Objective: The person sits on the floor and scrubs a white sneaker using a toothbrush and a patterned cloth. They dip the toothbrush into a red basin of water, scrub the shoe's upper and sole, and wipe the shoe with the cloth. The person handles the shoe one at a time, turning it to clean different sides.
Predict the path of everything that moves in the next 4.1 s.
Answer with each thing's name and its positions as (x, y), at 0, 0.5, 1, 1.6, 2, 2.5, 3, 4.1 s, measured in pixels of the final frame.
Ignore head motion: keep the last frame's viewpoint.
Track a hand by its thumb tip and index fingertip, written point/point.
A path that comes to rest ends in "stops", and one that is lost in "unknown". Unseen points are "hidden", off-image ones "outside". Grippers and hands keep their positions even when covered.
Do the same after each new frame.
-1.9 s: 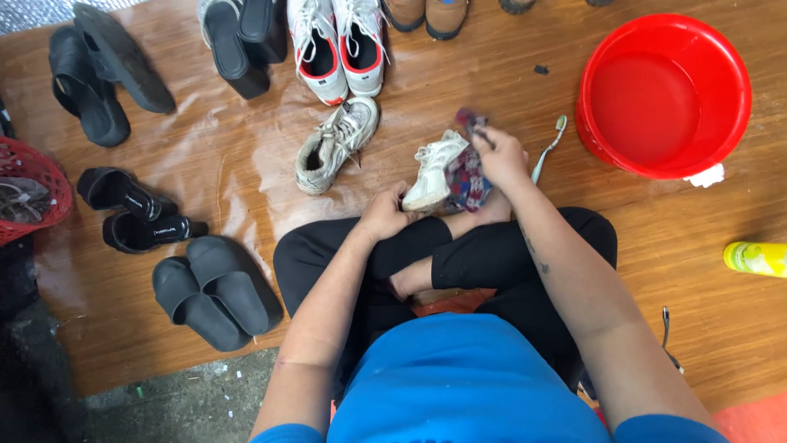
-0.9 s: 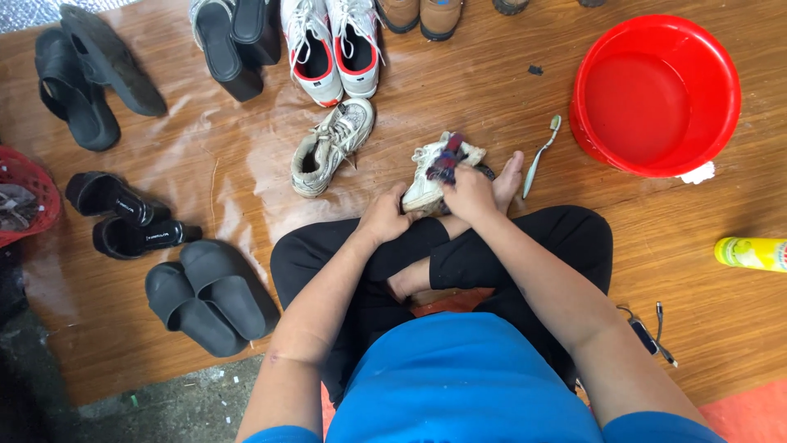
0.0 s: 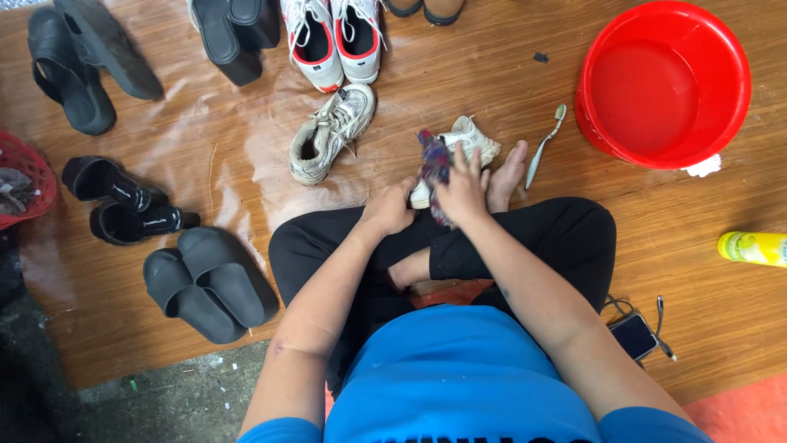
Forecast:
white sneaker: (460, 150) (465, 147) (468, 143) (464, 157) (424, 167) (400, 169) (376, 163) (477, 212)
red and blue patterned cloth: (434, 170) (422, 171) (427, 167) (444, 176) (489, 189) (495, 202) (546, 207) (465, 202)
left hand: (414, 211)/(417, 189) (413, 207)/(414, 190) (419, 203)/(419, 186) (412, 210)/(416, 188) (410, 208)/(400, 193) (399, 201)/(384, 192) (371, 191)/(361, 183) (440, 252)/(441, 236)
right hand: (431, 181)/(442, 164) (424, 202)/(427, 176) (433, 198)/(427, 170) (457, 208)/(445, 187) (492, 192)/(496, 186) (513, 185)/(522, 176) (573, 190)/(579, 184) (454, 230)/(462, 215)

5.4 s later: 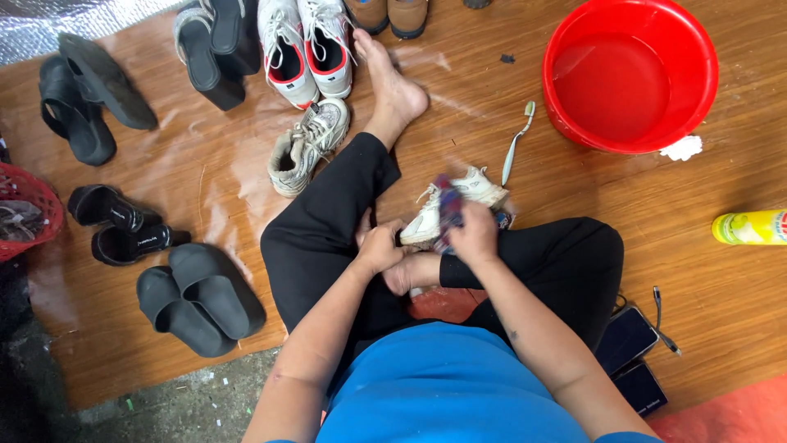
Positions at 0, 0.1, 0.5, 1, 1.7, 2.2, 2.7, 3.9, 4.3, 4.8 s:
white sneaker: (445, 207) (440, 206) (456, 205) (453, 202) (370, 173) (394, 189) (408, 163) (410, 158) (421, 150) (412, 157)
red and blue patterned cloth: (451, 207) (481, 203) (525, 199) (525, 210) (476, 209) (476, 205) (502, 153) (444, 147) (462, 160) (448, 161)
left hand: (414, 248)/(408, 231) (415, 248)/(407, 229) (439, 236)/(426, 221) (427, 206)/(414, 195) (364, 176)/(348, 172) (390, 195)/(375, 183) (401, 174)/(386, 155) (400, 185)/(385, 171) stops
right hand: (453, 222)/(454, 206) (487, 195)/(494, 188) (550, 179)/(563, 177) (552, 193)/(565, 183) (490, 202)/(498, 187) (486, 202)/(488, 194) (503, 134)/(518, 125) (422, 144)/(437, 147) (448, 128)/(464, 144) (434, 136)/(449, 142)

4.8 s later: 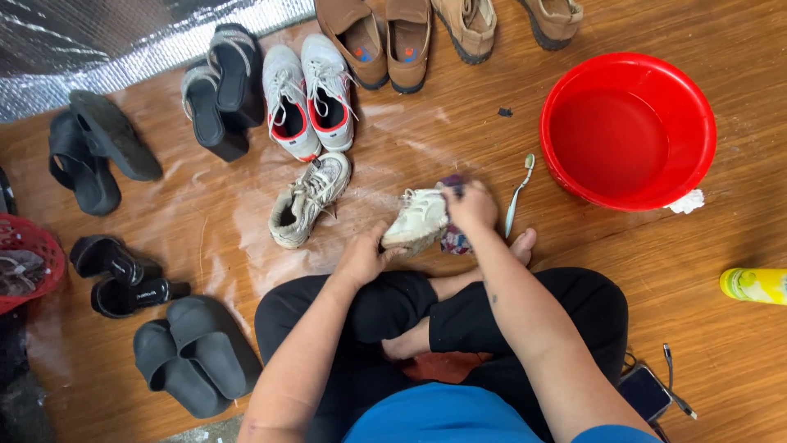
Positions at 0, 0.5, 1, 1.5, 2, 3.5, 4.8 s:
white sneaker: (418, 219) (439, 205) (422, 221) (419, 223) (431, 226) (423, 230) (382, 212)
red and blue patterned cloth: (454, 217) (406, 222) (461, 211) (431, 234) (600, 175) (557, 189) (457, 225)
left hand: (409, 246)/(392, 233) (395, 252)/(389, 236) (392, 256)/(389, 234) (387, 263)/(380, 234) (428, 212)/(421, 194) (407, 234)/(403, 231) (376, 220)/(380, 212)
right hand: (440, 193)/(454, 197) (398, 231)/(406, 223) (457, 191)/(471, 197) (424, 245)/(439, 239) (662, 152)/(637, 143) (601, 157)/(597, 163) (456, 207)/(479, 212)

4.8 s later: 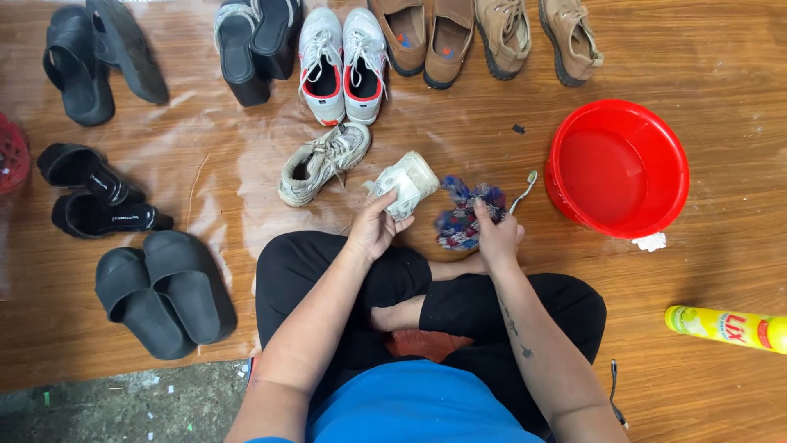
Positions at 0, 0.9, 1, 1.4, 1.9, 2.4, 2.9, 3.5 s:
white sneaker: (403, 185) (385, 194) (386, 194) (375, 178) (380, 189) (401, 187) (393, 183) (389, 181)
red and blue patterned cloth: (467, 214) (421, 224) (417, 228) (384, 192) (403, 215) (424, 237) (419, 247) (443, 240)
left hand: (397, 191)/(400, 185) (399, 190)/(406, 186) (395, 187)/(403, 185) (362, 174)/(373, 178) (390, 198)/(401, 199) (405, 209)/(406, 217) (369, 180)/(381, 180) (368, 172)/(377, 177)
right hand: (473, 196)/(487, 208) (388, 174)/(411, 172) (391, 176)/(409, 173) (395, 229)/(376, 191) (389, 188)/(401, 172) (397, 196)/(418, 194) (422, 253)/(410, 229) (447, 215)/(449, 215)

